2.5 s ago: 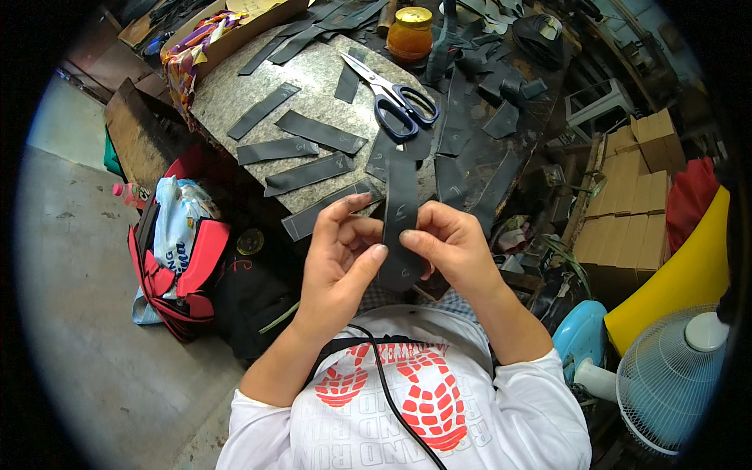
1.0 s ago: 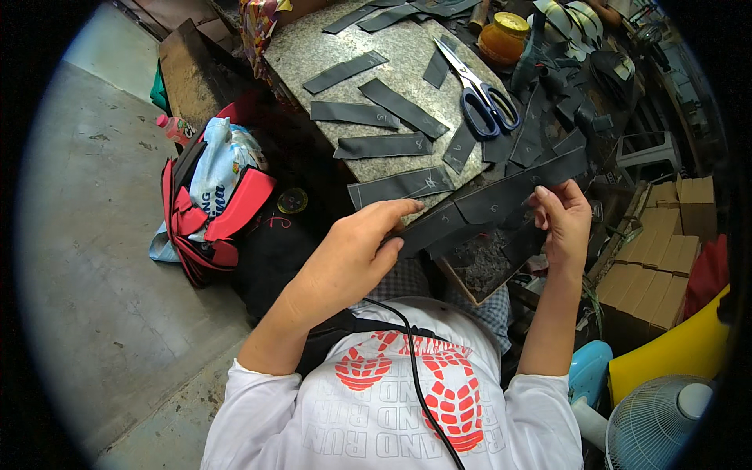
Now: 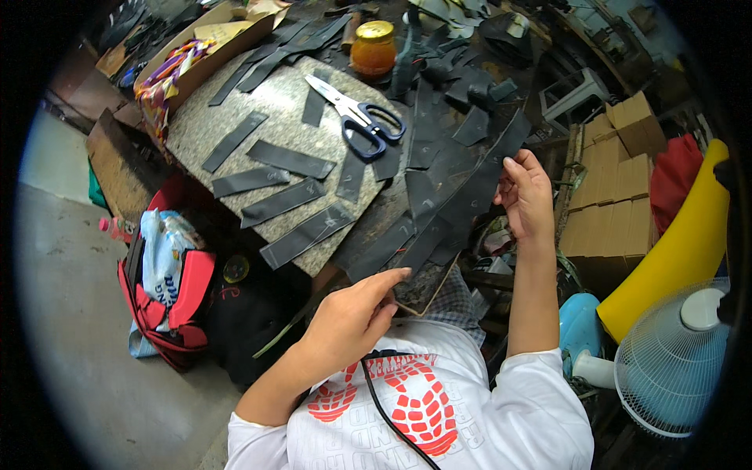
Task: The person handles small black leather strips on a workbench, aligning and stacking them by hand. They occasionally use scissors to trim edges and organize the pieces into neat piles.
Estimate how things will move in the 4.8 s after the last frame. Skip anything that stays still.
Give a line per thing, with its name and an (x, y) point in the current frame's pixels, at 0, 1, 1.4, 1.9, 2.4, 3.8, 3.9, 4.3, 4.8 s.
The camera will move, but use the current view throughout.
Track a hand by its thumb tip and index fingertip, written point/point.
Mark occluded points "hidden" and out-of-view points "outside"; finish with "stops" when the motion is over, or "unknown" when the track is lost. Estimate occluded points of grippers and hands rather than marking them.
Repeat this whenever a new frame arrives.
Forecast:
long joined black leather strip: (465, 200) (290, 14) outside outside outside outside outside (276, 44) (261, 48)
long joined black leather strip: (288, 52) (288, 52) (288, 52) (298, 41) (300, 39) (297, 54) (296, 57) (286, 58) (286, 58)
left hand: (390, 310)/(401, 276) (351, 302)/(360, 276) (327, 292)/(335, 268) (285, 66)/(278, 51) (285, 63)/(274, 55) (291, 68)/(292, 45) (282, 83)/(285, 59) (218, 49)/(225, 52) (289, 61)/(287, 48)
right hand: (509, 158)/(508, 161) outside outside outside outside outside outside (309, 10)/(314, 6) (371, 20)/(367, 11)

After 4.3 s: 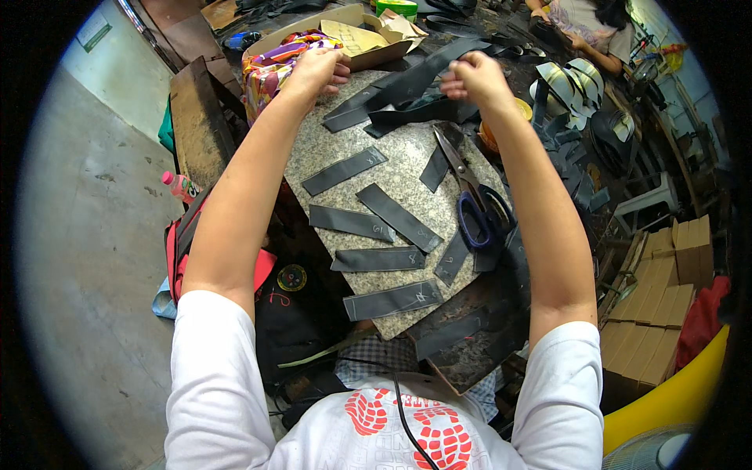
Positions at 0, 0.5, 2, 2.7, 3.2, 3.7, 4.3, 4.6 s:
wide shaped black leather piece: (525, 231) (525, 231) (522, 266) (487, 293) (470, 296) (460, 330) (463, 323) (457, 325)
short black leather strip: (351, 223) (351, 223) (361, 206) (404, 325) (400, 333) (391, 347) (405, 346) (404, 346)
left hand: (346, 55)/(350, 60) (414, 96)/(413, 80) (358, 218)/(354, 202) (399, 301)/(417, 284) (397, 300)/(418, 290) (400, 336)/(405, 313) (418, 343)/(421, 330) (419, 344)/(422, 334)
right hand: (453, 55)/(456, 50) (525, 109)/(520, 91) (539, 272)/(543, 254) (478, 293)/(483, 276) (478, 294)/(469, 284) (458, 339)/(452, 321) (461, 325)/(478, 307) (451, 329)/(469, 314)

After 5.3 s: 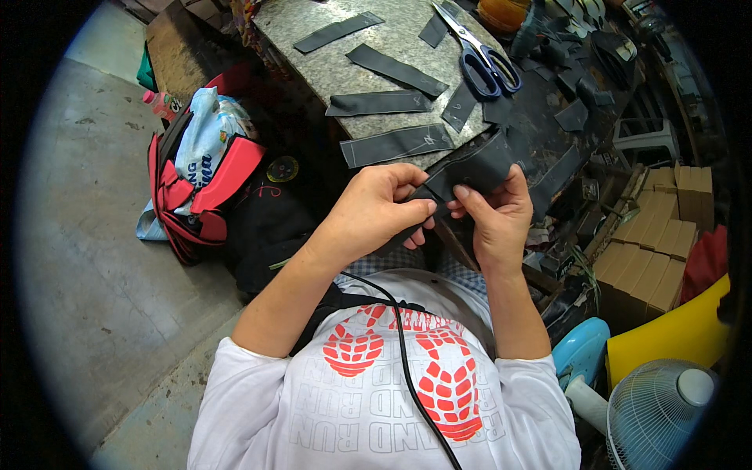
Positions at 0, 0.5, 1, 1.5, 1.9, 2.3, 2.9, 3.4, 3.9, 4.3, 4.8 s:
wide shaped black leather piece: (475, 168) (480, 170) (473, 181) (488, 195) (457, 197) (549, 154) (465, 223) (448, 221) (474, 188) (482, 176) outside
short black leather strip: (417, 207) (426, 214) (421, 211) (435, 222) (404, 203) (464, 173) (438, 172) (437, 177) (431, 203) (423, 206) outside
left hand: (432, 201)/(434, 197) (439, 192)/(440, 196) (434, 206)/(432, 205) (442, 224)/(441, 225) (432, 204)/(439, 192) (416, 177)/(412, 173) (426, 188)/(425, 176) (425, 188)/(426, 175) (438, 199)/(436, 188) (408, 212)/(422, 208) unknown
right hand: (460, 188)/(478, 173) (449, 197)/(473, 158) (451, 209)/(470, 167) (509, 187)/(499, 170) (540, 246)/(457, 224) (497, 166)/(502, 148) (449, 200)/(454, 180) (455, 203)/(448, 177) (446, 200)/(455, 187) (469, 182)/(476, 172) (486, 204)/(492, 189)

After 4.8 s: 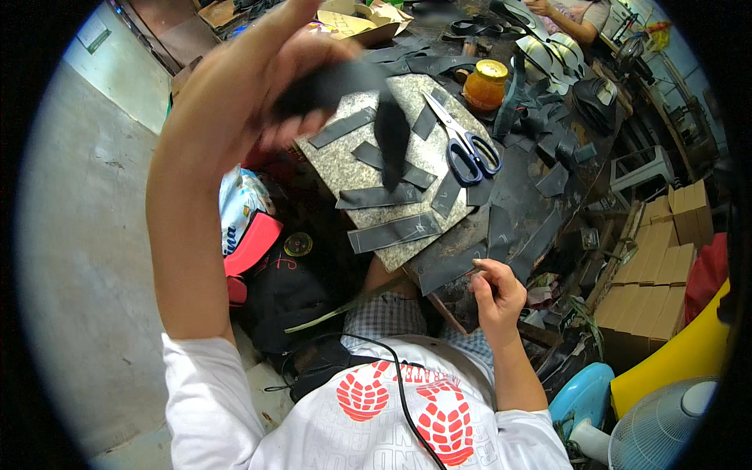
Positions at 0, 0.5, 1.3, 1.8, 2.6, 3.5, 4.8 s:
wide shaped black leather piece: (391, 123) (416, 4) (405, 50) stops
short black leather strip: (323, 87) (392, 24) (381, 79) stops
blue-handled scissors: (461, 137) (461, 137) (459, 136) (524, 180) stops
short black leather strip: (428, 116) (428, 116) (425, 108) (383, 106) (393, 115) stops
short black leather strip: (405, 172) (405, 172) (405, 172) (405, 172) (405, 172) (405, 172) (381, 159)
left hand: (320, 5)/(354, 80) (409, 4)/(410, 13) (408, 115)/(405, 105) (412, 118)/(432, 99) (420, 295)/(441, 284) (452, 353)/(460, 343) (348, 195)/(346, 170)
right hand: (473, 276)/(478, 262) (473, 281)/(475, 273) (474, 163)/(478, 142) (535, 205)/(539, 184) (557, 242)/(560, 233) (549, 253)/(549, 245) (398, 165)/(405, 154)

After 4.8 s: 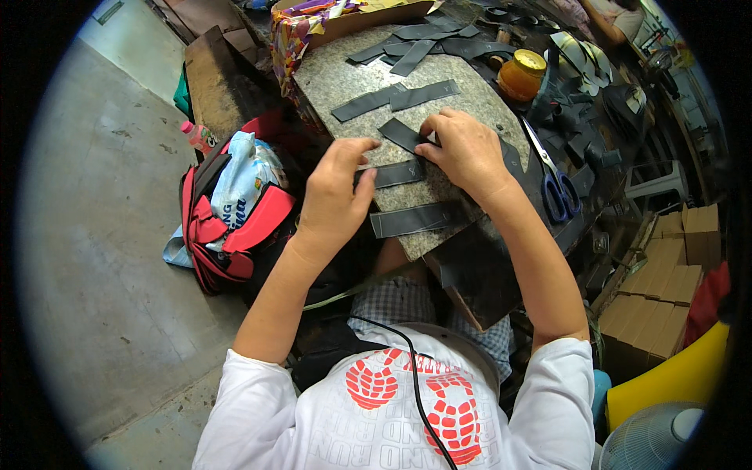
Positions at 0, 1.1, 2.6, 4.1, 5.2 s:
short black leather strip: (409, 139) (459, 119) stops
short black leather strip: (388, 175) (395, 159) (375, 146) (415, 174) (415, 174)
left hand: (371, 174)/(372, 147) (390, 171)/(398, 142) (346, 141)/(349, 109) (358, 104)/(355, 81) (414, 146)/(418, 125)
right hand: (426, 147)/(433, 136) (448, 144)/(456, 130) (462, 177)/(459, 160) (498, 287)/(501, 270) (497, 284)/(497, 270)

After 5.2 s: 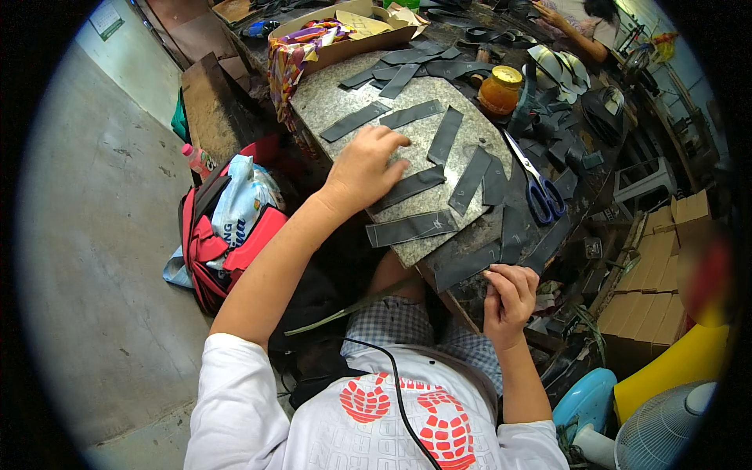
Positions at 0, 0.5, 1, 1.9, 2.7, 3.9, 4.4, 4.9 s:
short black leather strip: (411, 114) (419, 111) (415, 92) (417, 117) stops
short black leather strip: (355, 121) (355, 121) (355, 121) (357, 141) stops
left hand: (404, 163)/(406, 143) (404, 132)/(405, 120) (408, 69)/(418, 66) (363, 150)/(365, 120) (379, 130)/(384, 99) (347, 182)/(358, 166) (399, 226)/(409, 212) (418, 238)/(421, 227)

